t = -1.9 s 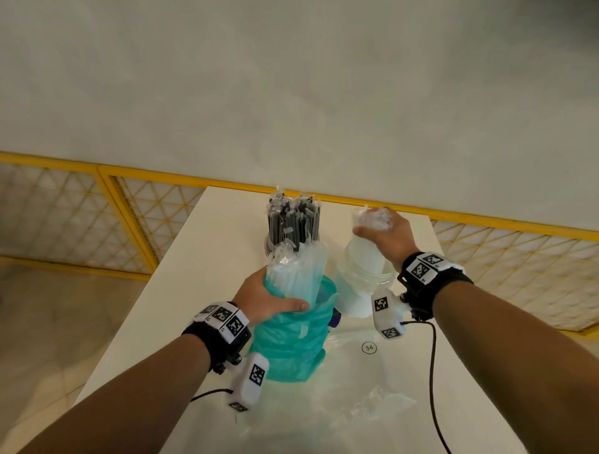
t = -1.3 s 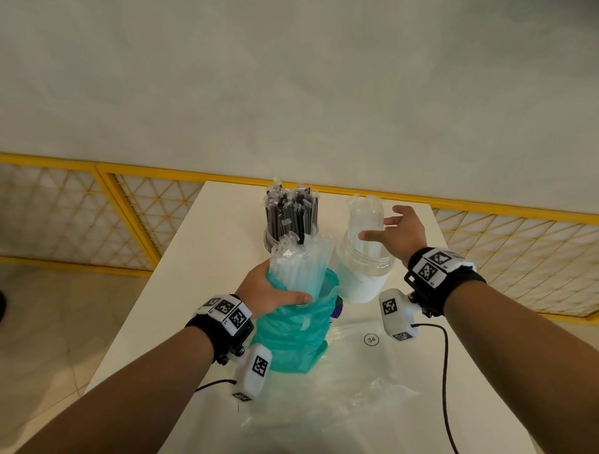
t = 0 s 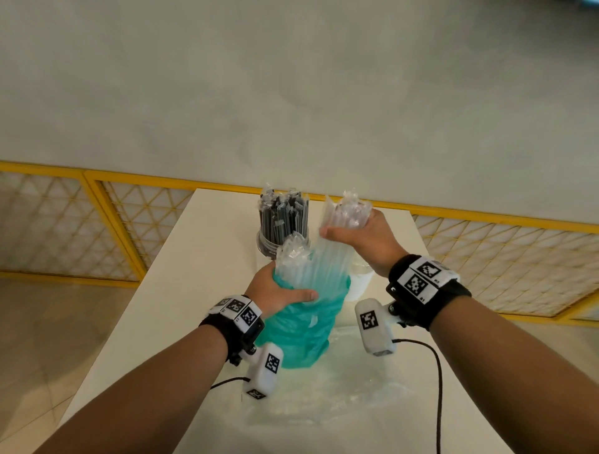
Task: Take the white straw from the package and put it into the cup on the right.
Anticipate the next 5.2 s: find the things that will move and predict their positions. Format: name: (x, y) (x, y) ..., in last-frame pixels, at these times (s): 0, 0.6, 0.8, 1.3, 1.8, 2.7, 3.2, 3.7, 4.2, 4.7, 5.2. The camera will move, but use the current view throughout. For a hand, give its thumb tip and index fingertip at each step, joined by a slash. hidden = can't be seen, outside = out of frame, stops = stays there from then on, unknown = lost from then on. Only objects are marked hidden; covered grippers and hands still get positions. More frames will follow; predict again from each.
teal plastic package: (303, 323) (306, 314) (306, 313) (305, 312) (303, 311) (300, 314) (300, 327) (309, 321) (316, 314) (316, 311) (308, 312)
bunch of wrapped white straws: (337, 242) (389, 179) (390, 176) (363, 223) (355, 223) hidden hidden hidden hidden hidden hidden
bunch of wrapped white straws: hidden hidden hidden hidden hidden hidden (317, 270) (339, 249) (399, 186) (370, 203) (347, 219)
left hand: (319, 298)/(302, 270) (319, 289)/(301, 265) (319, 290)/(302, 265) (318, 288)/(301, 265) (319, 286)/(302, 264) (317, 291)/(299, 260) (315, 303)/(294, 261) (318, 293)/(307, 272) (329, 288)/(317, 267) (329, 284)/(315, 265) (316, 286)/(305, 270)
right hand: (323, 232)/(329, 222) (380, 151)/(391, 138) (384, 145)/(393, 135) (349, 209)/(356, 202) (331, 224)/(356, 210) (317, 261)/(326, 248) (298, 280)/(299, 262) (330, 227)/(332, 227) (410, 138)/(421, 136) (366, 174)/(372, 172) (340, 203)/(353, 194)

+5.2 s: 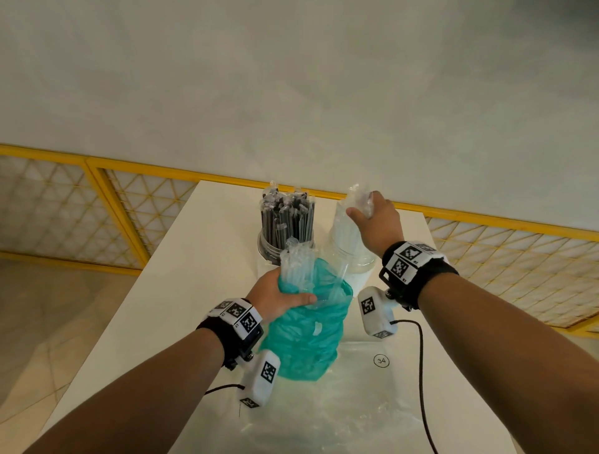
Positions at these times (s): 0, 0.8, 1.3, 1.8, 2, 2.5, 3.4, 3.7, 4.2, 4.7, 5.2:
teal plastic package: (308, 325) (307, 326) (301, 330) (304, 342) (309, 354) (315, 362) (309, 334) stops
bunch of wrapped white straws: hidden (296, 266) (289, 273) (300, 275) (306, 275) (332, 301) (401, 183) (383, 191) (361, 194) (361, 216) hidden
left hand: (319, 299)/(307, 277) (317, 301)/(307, 278) (312, 306)/(303, 283) (323, 312)/(316, 284) (328, 310)/(325, 282) (330, 336)/(327, 311) (312, 300)/(309, 298) (314, 296)/(311, 292) stops
right hand: (349, 207)/(364, 198) (349, 232)/(350, 202) (341, 258)/(338, 244) (323, 278)/(312, 255) (312, 301)/(298, 270) (308, 318)/(313, 279) (405, 146)/(418, 141) (381, 162)/(396, 157) (349, 172)/(370, 158) (356, 190)/(377, 173) (406, 106)/(409, 121)

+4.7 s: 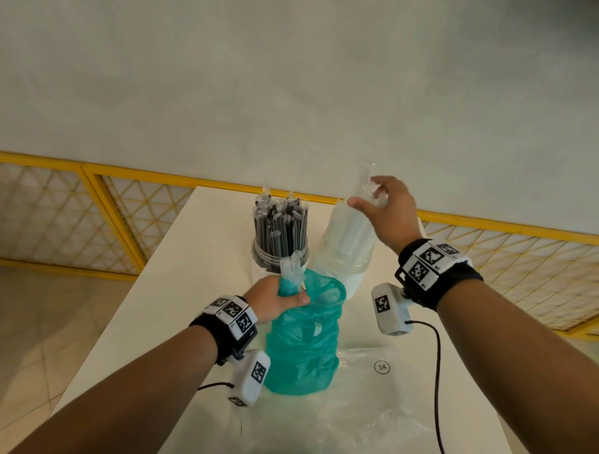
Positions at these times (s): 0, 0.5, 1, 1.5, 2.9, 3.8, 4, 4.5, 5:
teal plastic package: (304, 336) (304, 337) (304, 336) (306, 335) (309, 355) (309, 378) (299, 380) (301, 378) (299, 387)
single wrapped white straw: hidden (381, 194) (360, 198) hidden hidden hidden hidden hidden hidden
thin bunch of wrapped white straws: (291, 274) (289, 275) (290, 274) (292, 272) (317, 288) (334, 298) (344, 290) (370, 247) (408, 219)
left hand: (309, 298)/(306, 298) (308, 299)/(304, 300) (308, 298)/(305, 299) (310, 297)/(308, 298) (330, 337)/(328, 292) (300, 319)/(304, 325) (289, 330)/(285, 346) (306, 312)/(296, 274) (335, 336)/(329, 303)
right hand: (350, 197)/(372, 180) (397, 115)/(401, 129) (354, 153)/(362, 154) (336, 211)/(340, 198) (296, 296)/(293, 292) (315, 318)/(314, 294) (332, 290)/(335, 272) (359, 236)/(369, 215) (403, 203)/(413, 182)

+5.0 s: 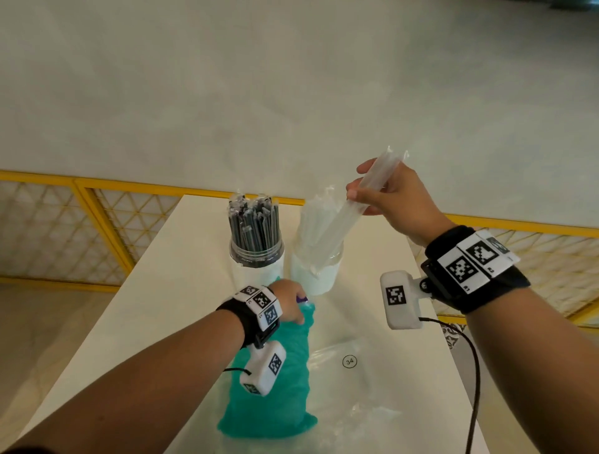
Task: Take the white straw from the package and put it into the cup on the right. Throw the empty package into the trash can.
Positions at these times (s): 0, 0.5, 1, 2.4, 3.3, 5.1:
thin bunch of wrapped white straws: (356, 206) (355, 192) (367, 189) (339, 220) hidden hidden
left hand: (305, 322)/(301, 293) (346, 250)/(294, 204) (357, 247)/(323, 212) (359, 258)/(319, 230) (265, 307)/(265, 294) unknown
right hand: (349, 191)/(359, 173) (345, 186)/(352, 171) (355, 187)/(359, 177) (338, 204)/(330, 194) (343, 346)/(357, 317) unknown

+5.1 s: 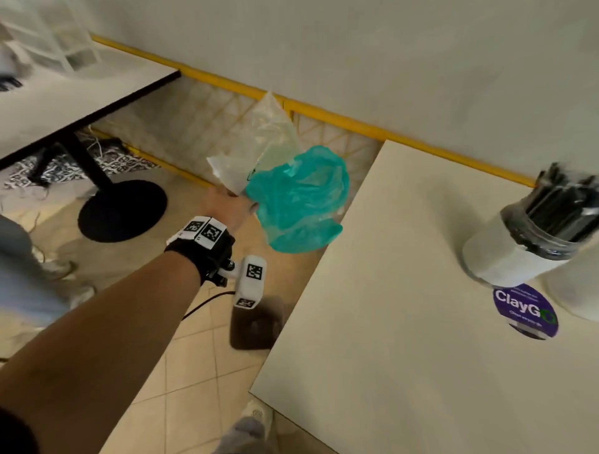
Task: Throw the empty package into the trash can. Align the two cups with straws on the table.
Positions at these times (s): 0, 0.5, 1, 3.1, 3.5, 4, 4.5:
cup of black straws: (529, 232) (529, 232) (529, 232) (529, 232) (534, 230) (531, 188) (522, 164)
clear cup for white straws: (578, 286) (578, 286) (578, 286) (578, 286) (594, 277) (575, 243) (571, 219)

